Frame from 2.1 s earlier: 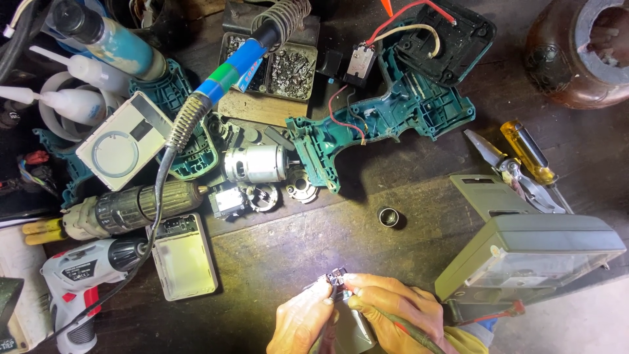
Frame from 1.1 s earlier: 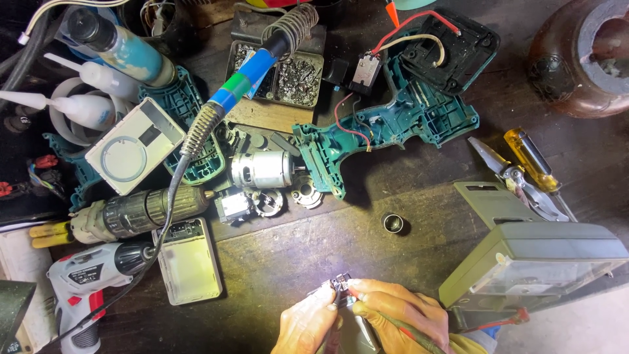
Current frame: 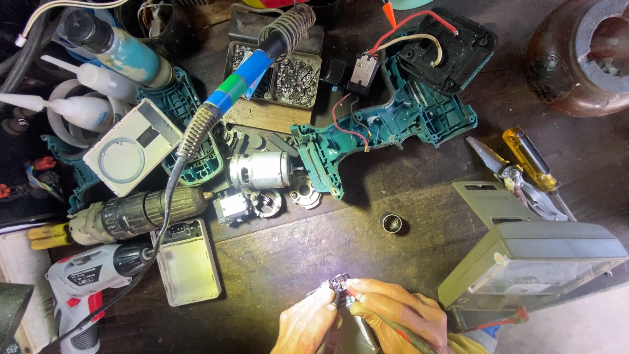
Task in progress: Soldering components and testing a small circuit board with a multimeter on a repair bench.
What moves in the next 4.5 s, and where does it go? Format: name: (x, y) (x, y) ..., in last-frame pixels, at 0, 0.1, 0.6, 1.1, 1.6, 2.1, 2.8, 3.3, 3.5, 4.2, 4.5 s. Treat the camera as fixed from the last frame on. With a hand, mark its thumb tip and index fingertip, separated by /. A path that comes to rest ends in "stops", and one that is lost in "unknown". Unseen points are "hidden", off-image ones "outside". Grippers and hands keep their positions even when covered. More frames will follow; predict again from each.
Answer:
red multimeter probe: (406, 333) (406, 334) (406, 334) (406, 335) (407, 330) (406, 331) (407, 323) (410, 322) (404, 328) (390, 316) (390, 314)
black multimeter probe: (325, 341) (325, 341) (325, 341) (324, 341) (322, 333) (318, 336) (309, 333) (310, 337) (311, 339) hidden hidden
left hand: (338, 324)/(332, 302) (339, 326)/(333, 301) (337, 322)/(333, 301) (337, 323)/(332, 302) (329, 321)/(328, 307) (327, 321)/(326, 309) (318, 325)/(316, 310) (321, 325)/(320, 310) (323, 325)/(322, 310) (334, 332)/(326, 312) (334, 326)/(328, 313)
right hand: (388, 337)/(357, 301) (393, 344)/(357, 301) (391, 339)/(357, 303) (395, 346)/(356, 304) (374, 324)/(362, 304) (371, 322)/(360, 302) (361, 307)/(361, 300) (361, 303)/(365, 301) (358, 313)/(361, 304) (340, 311)/(345, 294) (341, 309)/(346, 291)

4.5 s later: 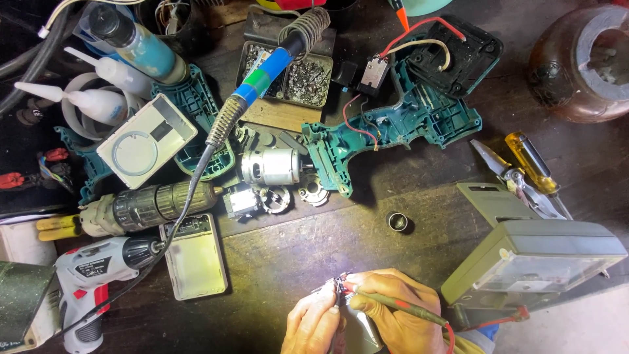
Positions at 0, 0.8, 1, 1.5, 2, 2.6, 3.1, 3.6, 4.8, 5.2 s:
red multimeter probe: (399, 305) (399, 300) (398, 300) (398, 300) (400, 301) (399, 299) (400, 298) (406, 323) stops
black multimeter probe: hidden hidden hidden hidden hidden hidden hidden (306, 321) (290, 291) (289, 287)
left hand: (341, 318)/(336, 306) (348, 317)/(344, 308) (346, 319)/(343, 308) (344, 318)/(342, 308) (345, 314)/(341, 306) (341, 310)/(346, 307) (345, 309)/(344, 304) (326, 306)/(323, 290) (320, 282)/(326, 284) (321, 283)/(322, 284)
right hand: (351, 300)/(355, 283) (353, 295)/(356, 281) (353, 294)/(356, 281) (353, 295)/(355, 284) (354, 295)/(358, 282) (355, 294)/(357, 283) (355, 295)/(358, 281) (373, 321)/(362, 297) (362, 309)/(357, 296) (362, 309)/(356, 295)

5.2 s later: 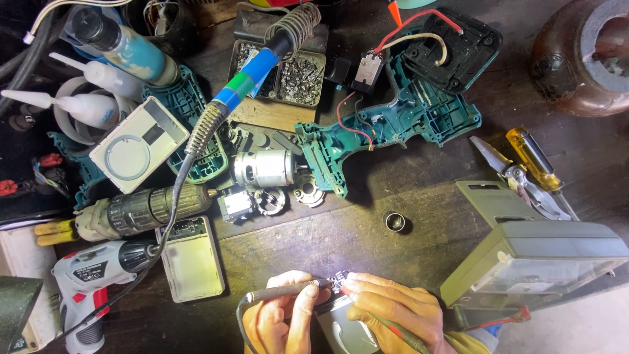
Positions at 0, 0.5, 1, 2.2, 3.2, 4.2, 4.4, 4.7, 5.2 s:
red multimeter probe: (396, 330) (394, 330) (395, 328) (396, 328) (394, 329) (393, 328) (394, 329) (410, 315) (419, 307)
black multimeter probe: (282, 291) (281, 290) (281, 288) (282, 286) (279, 286) (283, 279) (286, 279) (279, 305) (316, 325)
left hand: (315, 286)/(317, 288) (315, 285)/(317, 287) (314, 285)/(315, 287) (314, 284)/(315, 287) (310, 285)/(312, 286) (312, 282)/(313, 284) (313, 281)/(313, 283) (309, 296)/(314, 289) (324, 328)/(323, 317)
right hand: (356, 314)/(350, 299) (355, 315)/(348, 298) (367, 320)/(350, 301) (372, 317)/(350, 304) (366, 320)/(349, 305) (357, 316)/(350, 301) (357, 316)/(350, 301) (366, 308)/(368, 295) (385, 301)/(386, 292)

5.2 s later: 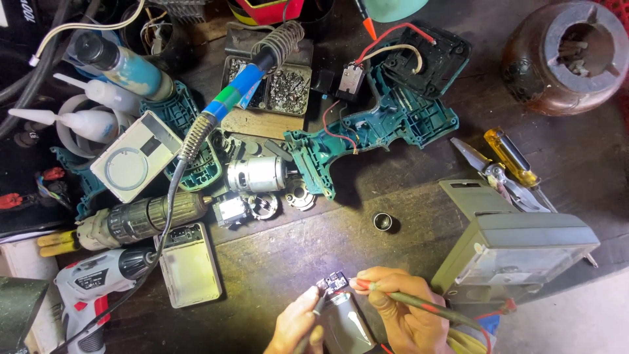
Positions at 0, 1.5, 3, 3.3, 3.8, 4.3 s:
red multimeter probe: (405, 299) (366, 336) (364, 333) (363, 332) (373, 331) (406, 313)
black multimeter probe: (311, 323) (291, 249) (293, 245) (292, 245) (293, 248) (299, 331)
left hand: (318, 325)/(317, 315) (313, 266)/(312, 272) (315, 264)/(312, 269) (315, 264)/(312, 271) (314, 265)/(311, 273) (308, 328)/(308, 306)
right hand: (373, 294)/(374, 286) (350, 310)/(342, 315) (345, 311)/(342, 312) (343, 311)/(342, 312) (349, 313)/(350, 314) (368, 297)/(371, 294)

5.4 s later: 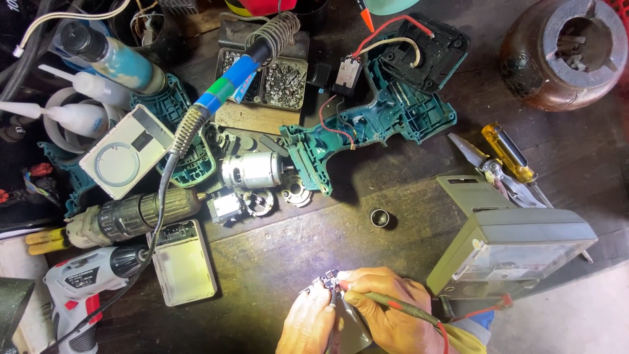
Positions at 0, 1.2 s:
black multimeter probe: (331, 307) (322, 328)
left hand: (338, 333)/(329, 304) (331, 318)/(325, 299)

